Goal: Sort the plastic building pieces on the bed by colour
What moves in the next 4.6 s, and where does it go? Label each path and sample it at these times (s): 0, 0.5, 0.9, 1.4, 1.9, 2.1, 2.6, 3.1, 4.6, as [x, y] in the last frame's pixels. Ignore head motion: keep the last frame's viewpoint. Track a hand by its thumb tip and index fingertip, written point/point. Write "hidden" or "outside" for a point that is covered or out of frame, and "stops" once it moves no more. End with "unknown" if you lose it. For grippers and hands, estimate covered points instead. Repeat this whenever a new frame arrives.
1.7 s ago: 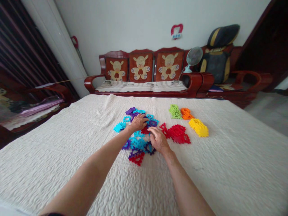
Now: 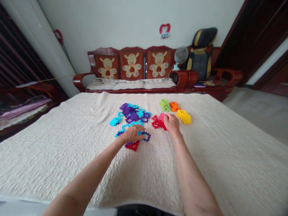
purple open-frame building piece: [145, 136] [141, 124] [142, 125] [152, 119] stops
red open-frame building piece: [132, 145] [132, 145] [132, 145] [132, 145] [133, 146] [133, 146] [142, 131] [142, 129] [155, 125]
left hand: [144, 137]/[146, 130] [140, 129]/[142, 119] [141, 129]/[143, 119] [137, 138]/[137, 129] [136, 129]/[136, 125] [136, 129]/[135, 125] [136, 129]/[135, 125] [135, 126]/[135, 123] [156, 121]/[156, 117]
right hand: [166, 117]/[164, 114] [146, 127]/[144, 121] [142, 132]/[141, 129] [152, 122]/[150, 118] [135, 149]/[133, 146] [135, 148]/[133, 145] [143, 133]/[141, 132] [143, 129]/[143, 129] [166, 118]/[165, 117]

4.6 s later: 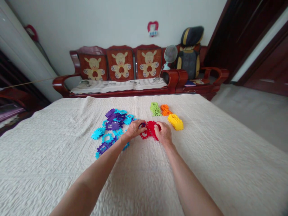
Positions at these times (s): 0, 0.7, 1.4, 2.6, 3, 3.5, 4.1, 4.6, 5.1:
red open-frame building piece: hidden hidden hidden hidden hidden hidden [163, 135] [159, 124] [158, 124]
pile of red building pieces: [152, 130] [154, 130] [157, 140] [156, 139] [155, 141] stops
left hand: [146, 128]/[146, 123] [150, 122]/[152, 120] [154, 128]/[154, 123] [149, 127]/[152, 126] [149, 125]/[152, 126] [148, 125]/[152, 125] [156, 130]/[154, 125] [148, 123]/[152, 124] [147, 125]/[151, 124]
right hand: [156, 125]/[155, 124] [155, 125]/[157, 122] [158, 131]/[157, 128] [162, 135]/[161, 130] [162, 131]/[159, 127] [161, 150]/[157, 139] [166, 141]/[162, 131] [159, 128]/[158, 122] [161, 127]/[158, 123]

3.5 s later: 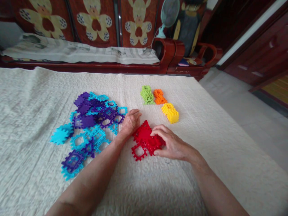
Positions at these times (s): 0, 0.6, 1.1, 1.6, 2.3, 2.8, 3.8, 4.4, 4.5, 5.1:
red open-frame building piece: hidden [160, 136] [151, 115] [150, 115] [148, 111] [149, 110] hidden hidden hidden hidden
left hand: [138, 116]/[142, 116] [147, 123]/[145, 116] [138, 115]/[143, 115] [137, 116]/[142, 115] [135, 115]/[141, 114] [128, 113]/[132, 110] [134, 114]/[140, 112] [133, 114]/[139, 112] [132, 114]/[138, 111] [131, 113]/[135, 112]
right hand: [155, 150]/[150, 137] [163, 144]/[157, 129] [151, 120]/[150, 112] [154, 119]/[150, 114] [152, 115]/[148, 113] [149, 122]/[145, 120] [151, 117]/[148, 109] [151, 115]/[146, 106] [151, 115]/[146, 106] [151, 115]/[146, 111]

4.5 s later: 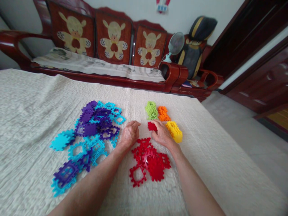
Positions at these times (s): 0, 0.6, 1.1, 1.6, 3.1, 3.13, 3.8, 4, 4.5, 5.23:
left hand: [135, 127]/[141, 125] [134, 127]/[138, 125] [130, 127]/[130, 122] [130, 127]/[128, 119] [124, 124]/[128, 122] [125, 124]/[128, 122] stops
right hand: [154, 131]/[149, 121] [154, 131]/[150, 126] [155, 139]/[152, 135] [159, 136]/[156, 134] [156, 137]/[153, 136] [156, 137]/[153, 136] [154, 136]/[152, 136] [154, 137]/[152, 135] [154, 138]/[150, 136] [144, 146]/[142, 139]

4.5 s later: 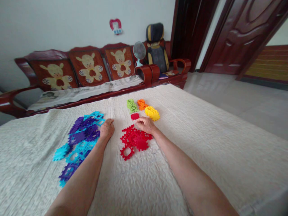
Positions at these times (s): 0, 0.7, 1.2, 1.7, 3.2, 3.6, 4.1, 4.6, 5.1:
pile of blue and purple building pieces: [80, 142] [80, 142] [80, 142] hidden [74, 139] [71, 144] [79, 142] [80, 141] [76, 137]
right hand: [138, 124]/[135, 125] [131, 133]/[129, 128] [131, 128]/[130, 127] [134, 128]/[133, 128] [136, 142]/[135, 132] [137, 139]/[136, 132] stops

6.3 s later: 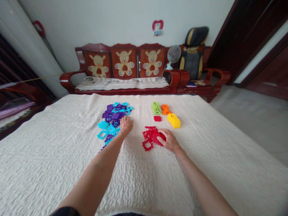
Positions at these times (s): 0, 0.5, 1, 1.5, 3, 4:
right hand: [158, 137]/[157, 132] [159, 138]/[158, 131] [156, 144]/[155, 133] [157, 142]/[156, 132] [159, 122]/[156, 117] [159, 122]/[155, 118]

